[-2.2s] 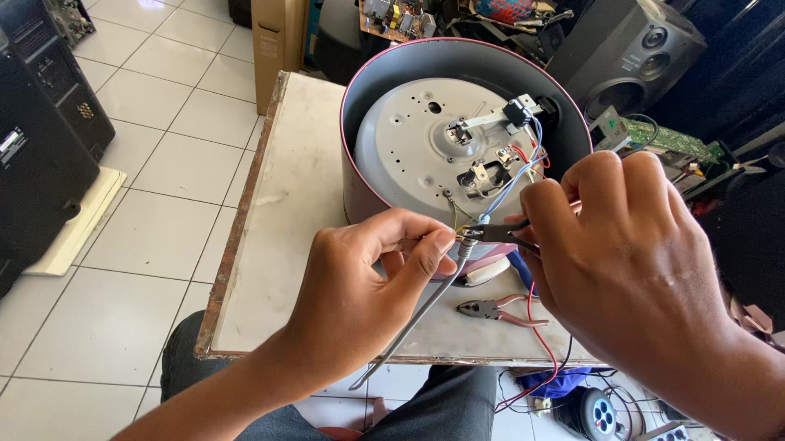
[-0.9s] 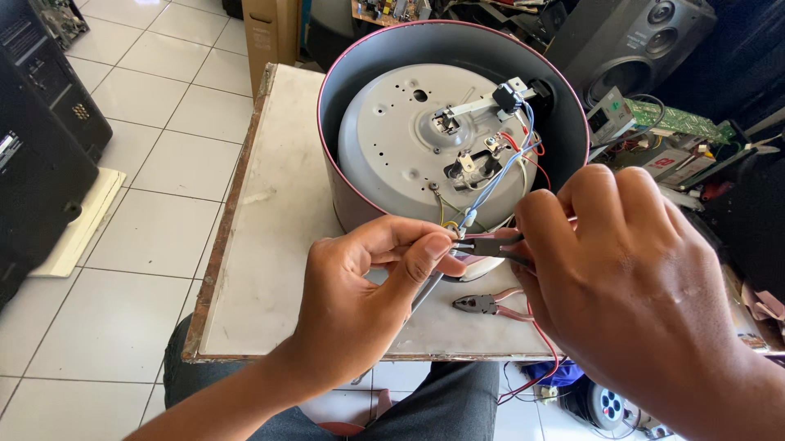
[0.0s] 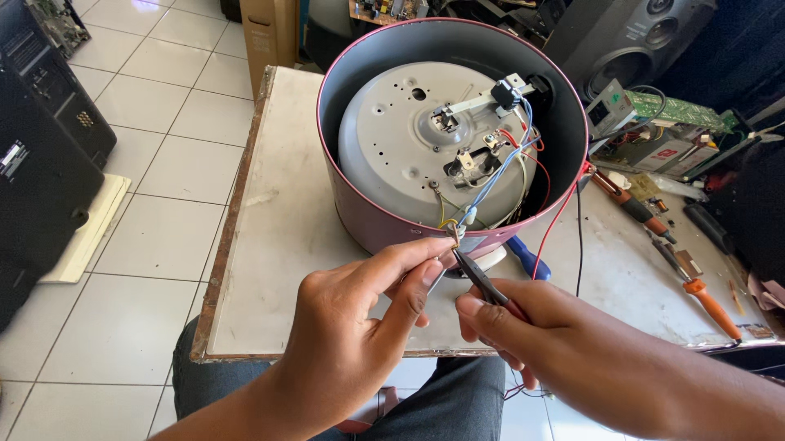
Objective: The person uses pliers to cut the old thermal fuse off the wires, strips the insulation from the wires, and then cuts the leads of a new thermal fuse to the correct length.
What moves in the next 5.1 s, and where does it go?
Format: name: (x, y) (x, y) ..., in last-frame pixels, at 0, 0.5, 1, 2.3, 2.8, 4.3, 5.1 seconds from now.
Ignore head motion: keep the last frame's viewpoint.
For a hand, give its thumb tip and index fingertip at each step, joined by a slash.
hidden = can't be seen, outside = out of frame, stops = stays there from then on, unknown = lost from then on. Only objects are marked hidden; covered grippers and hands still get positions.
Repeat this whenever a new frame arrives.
red-handled cutting pliers: (483, 284) (484, 280) (490, 271) (410, 362) (447, 306) (471, 295) (471, 284)
old thermal fuse with hooked lead: hidden hidden hidden (388, 232) (383, 202) stops
left hand: (432, 273)/(450, 249) (429, 274)/(448, 247) (417, 290)/(429, 251) (359, 250)/(385, 262) (308, 272)/(279, 217) (93, 192)/(105, 170) outside
right hand: (466, 302)/(468, 350) (461, 297)/(477, 350) (463, 285)/(515, 340) (402, 350)/(397, 362) (425, 302)/(422, 326) (435, 294)/(442, 313) (446, 285)/(448, 303)

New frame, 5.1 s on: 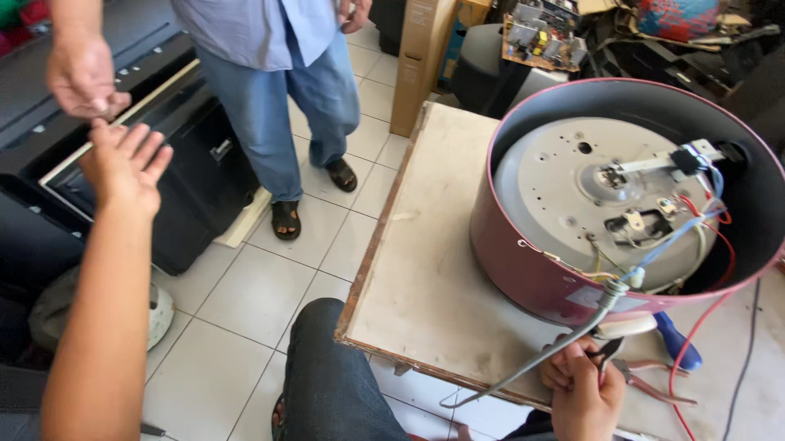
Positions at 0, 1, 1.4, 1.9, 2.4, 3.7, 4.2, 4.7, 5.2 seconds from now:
red-handled cutting pliers: (604, 356) (603, 374) (600, 375) (601, 377) (602, 376) (599, 317) (614, 321) (607, 320) (604, 319)
old thermal fuse with hooked lead: (552, 256) (552, 256) (552, 256) (552, 256) (552, 256) (565, 278) (567, 282) stops
new thermal fuse with straight leads: hidden (479, 313) (495, 323) (515, 289) (551, 267) (554, 270) (551, 271) (549, 270) (555, 275)
left hand: (105, 128)/(135, 126) (475, 307)/(503, 276) (491, 310)/(526, 289) (521, 294)/(520, 277) (537, 265)/(565, 238) (539, 281)/(562, 230) (540, 287)/(544, 238) (537, 284)/(534, 249) (544, 289)/(545, 253)
right hand: (573, 349)/(573, 369) (569, 361)/(562, 381) (568, 361)/(560, 381) (567, 363)/(561, 383) (569, 362)/(560, 382) (584, 316)/(582, 302) (588, 309)/(583, 305) (589, 316)/(586, 306) (590, 318)/(589, 307)

